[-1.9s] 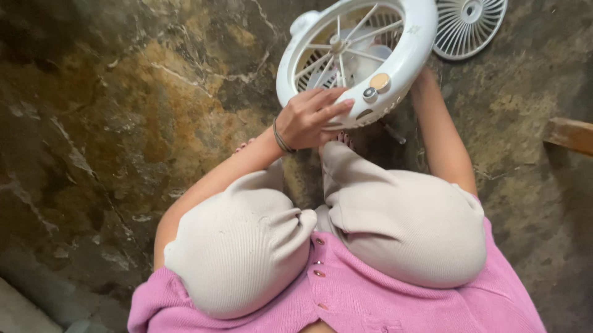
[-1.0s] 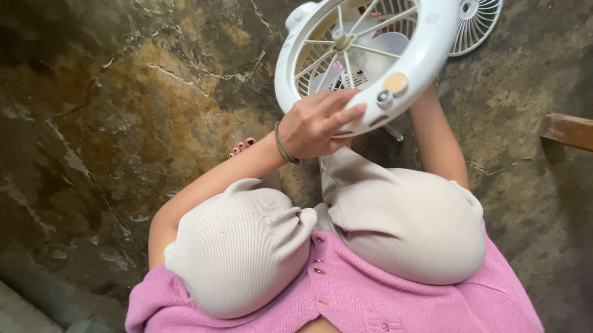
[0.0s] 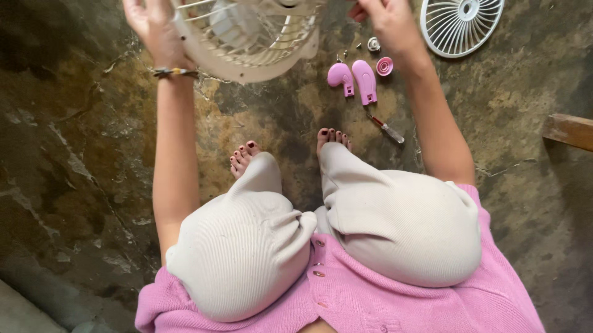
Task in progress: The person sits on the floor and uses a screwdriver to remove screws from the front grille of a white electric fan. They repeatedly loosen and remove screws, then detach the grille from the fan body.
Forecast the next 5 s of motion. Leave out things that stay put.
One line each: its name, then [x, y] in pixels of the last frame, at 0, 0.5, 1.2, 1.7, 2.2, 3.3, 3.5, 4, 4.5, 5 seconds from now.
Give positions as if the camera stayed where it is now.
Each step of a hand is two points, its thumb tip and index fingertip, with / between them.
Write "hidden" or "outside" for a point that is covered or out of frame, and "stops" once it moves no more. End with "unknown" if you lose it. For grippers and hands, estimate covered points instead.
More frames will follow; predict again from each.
white electric fan body: [248, 19] [242, 43] [241, 51] [250, 57] [250, 55] [263, 56] stops
clear-handled screwdriver with red shaft: [386, 128] [386, 128] [386, 121] [376, 112] [366, 112] [359, 89] [350, 88] [347, 85] [340, 87] [339, 87]
left hand: outside [177, 34]/[184, 30] [175, 21]/[179, 10] [176, 10]/[186, 10] [179, 7]/[189, 1] [201, 47]/[200, 37] [201, 47]/[199, 37] [201, 47]/[201, 38] stops
right hand: outside/[353, 7] [344, 59]/[331, 47] [384, 128]/[389, 122] [380, 122]/[380, 110] [371, 123]/[375, 114] [354, 101]/[366, 87] [346, 102]/[356, 90] [343, 98]/[351, 87] [331, 99]/[337, 86] [332, 104]/[345, 92]

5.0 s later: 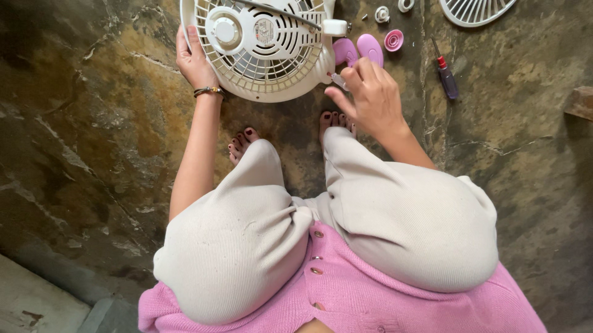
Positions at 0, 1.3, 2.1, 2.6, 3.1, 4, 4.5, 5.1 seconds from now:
white electric fan body: [260, 33] [260, 26] [261, 19] [259, 19] [261, 22] [261, 24] [262, 21] [260, 16]
right hand: [333, 91]/[348, 78] [347, 104]/[341, 95] [339, 99]/[358, 83] [335, 97]/[356, 85] [339, 94]/[358, 74] [338, 81]/[349, 75] [337, 92]/[350, 61] [336, 90]/[334, 65]

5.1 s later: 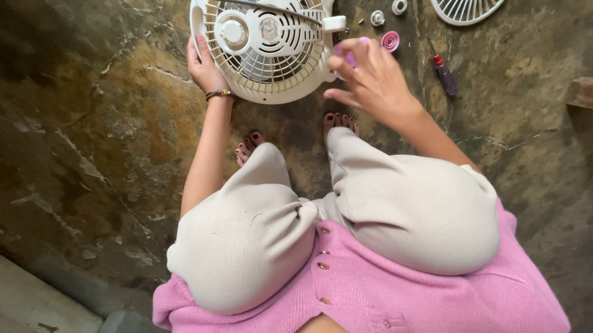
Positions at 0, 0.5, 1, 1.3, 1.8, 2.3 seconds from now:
clear-handled screwdriver with red shaft: [341, 75] [340, 75] [341, 74] [343, 72] [341, 74] [393, 64]
right hand: [335, 94]/[332, 71] [339, 90]/[338, 75] [345, 89]/[347, 82] [341, 92]/[342, 68] [334, 80]/[348, 66] [406, 64]/[413, 59]

